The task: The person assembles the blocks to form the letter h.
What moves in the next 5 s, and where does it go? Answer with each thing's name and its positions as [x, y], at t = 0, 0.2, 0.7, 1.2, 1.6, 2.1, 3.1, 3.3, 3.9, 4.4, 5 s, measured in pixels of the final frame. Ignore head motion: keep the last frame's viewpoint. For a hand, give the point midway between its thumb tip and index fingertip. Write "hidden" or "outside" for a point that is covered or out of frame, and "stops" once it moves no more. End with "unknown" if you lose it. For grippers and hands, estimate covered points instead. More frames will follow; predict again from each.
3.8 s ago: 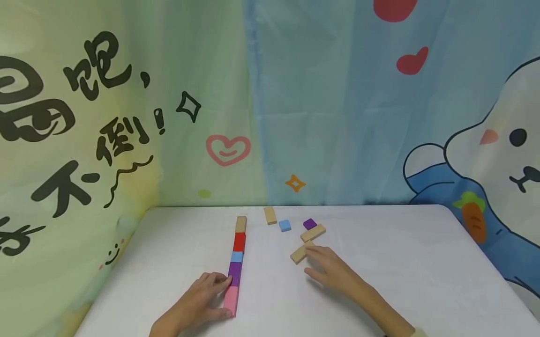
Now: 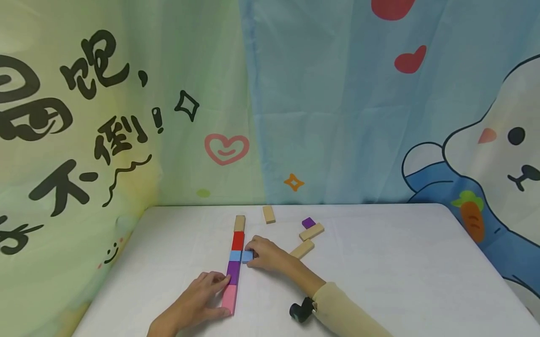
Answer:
right hand: [253, 255] [253, 255] [253, 255] [277, 244] [297, 243] [301, 246] [282, 225] [276, 219] [272, 214] [274, 213] [277, 215]

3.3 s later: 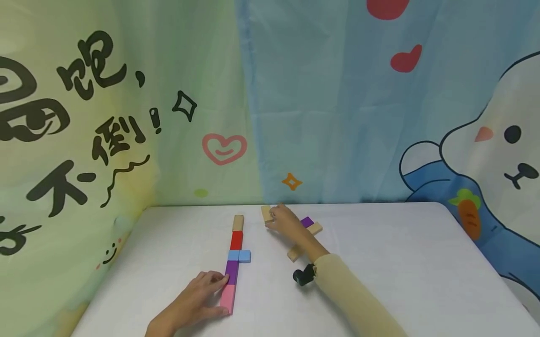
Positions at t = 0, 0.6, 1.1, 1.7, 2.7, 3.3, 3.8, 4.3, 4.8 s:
short plain wooden block: [267, 213] [266, 213] [267, 212] [268, 213] [271, 230] [267, 245] [266, 251] [262, 256] [261, 255]
right hand: [275, 219] [271, 213] [272, 212] [276, 215] [279, 229] [277, 244] [275, 249] [272, 254] [271, 253]

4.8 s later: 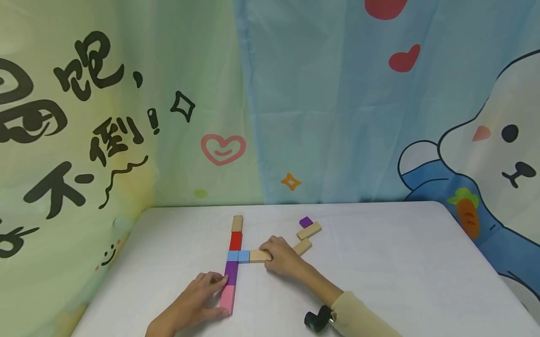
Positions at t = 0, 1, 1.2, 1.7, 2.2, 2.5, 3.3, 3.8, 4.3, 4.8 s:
purple square block: [305, 222] [305, 221] [306, 221] [306, 220] [293, 219] [280, 231] [277, 252] stops
right hand: [270, 253] [308, 217] [312, 218] [310, 221] [298, 219] [285, 231] [282, 252] [281, 253] [292, 245] [308, 248]

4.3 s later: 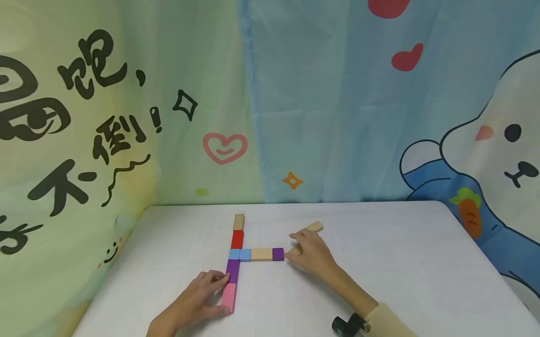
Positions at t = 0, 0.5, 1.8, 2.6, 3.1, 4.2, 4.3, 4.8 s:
long plain wooden block: [296, 249] [301, 248] [301, 255] [296, 260] [290, 262] stops
right hand: [294, 244] [309, 247] [305, 252] [301, 257] [295, 258] [294, 254] [296, 246] [305, 235]

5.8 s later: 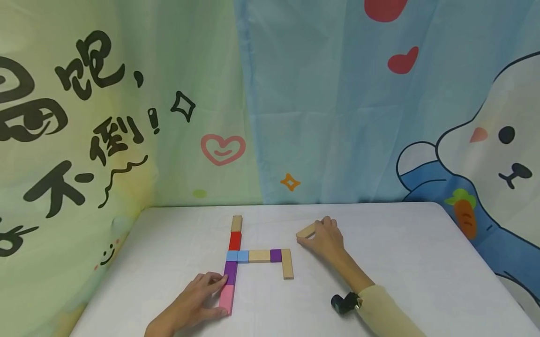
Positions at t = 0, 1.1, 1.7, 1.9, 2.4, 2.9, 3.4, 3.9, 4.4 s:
long plain wooden block: [307, 231] [308, 231] [303, 228] [302, 229] [299, 243] [295, 257] [291, 280] [292, 293] [291, 297]
right hand: [313, 232] [313, 232] [308, 227] [306, 228] [304, 241] [298, 253] [293, 274] [293, 286] [293, 291]

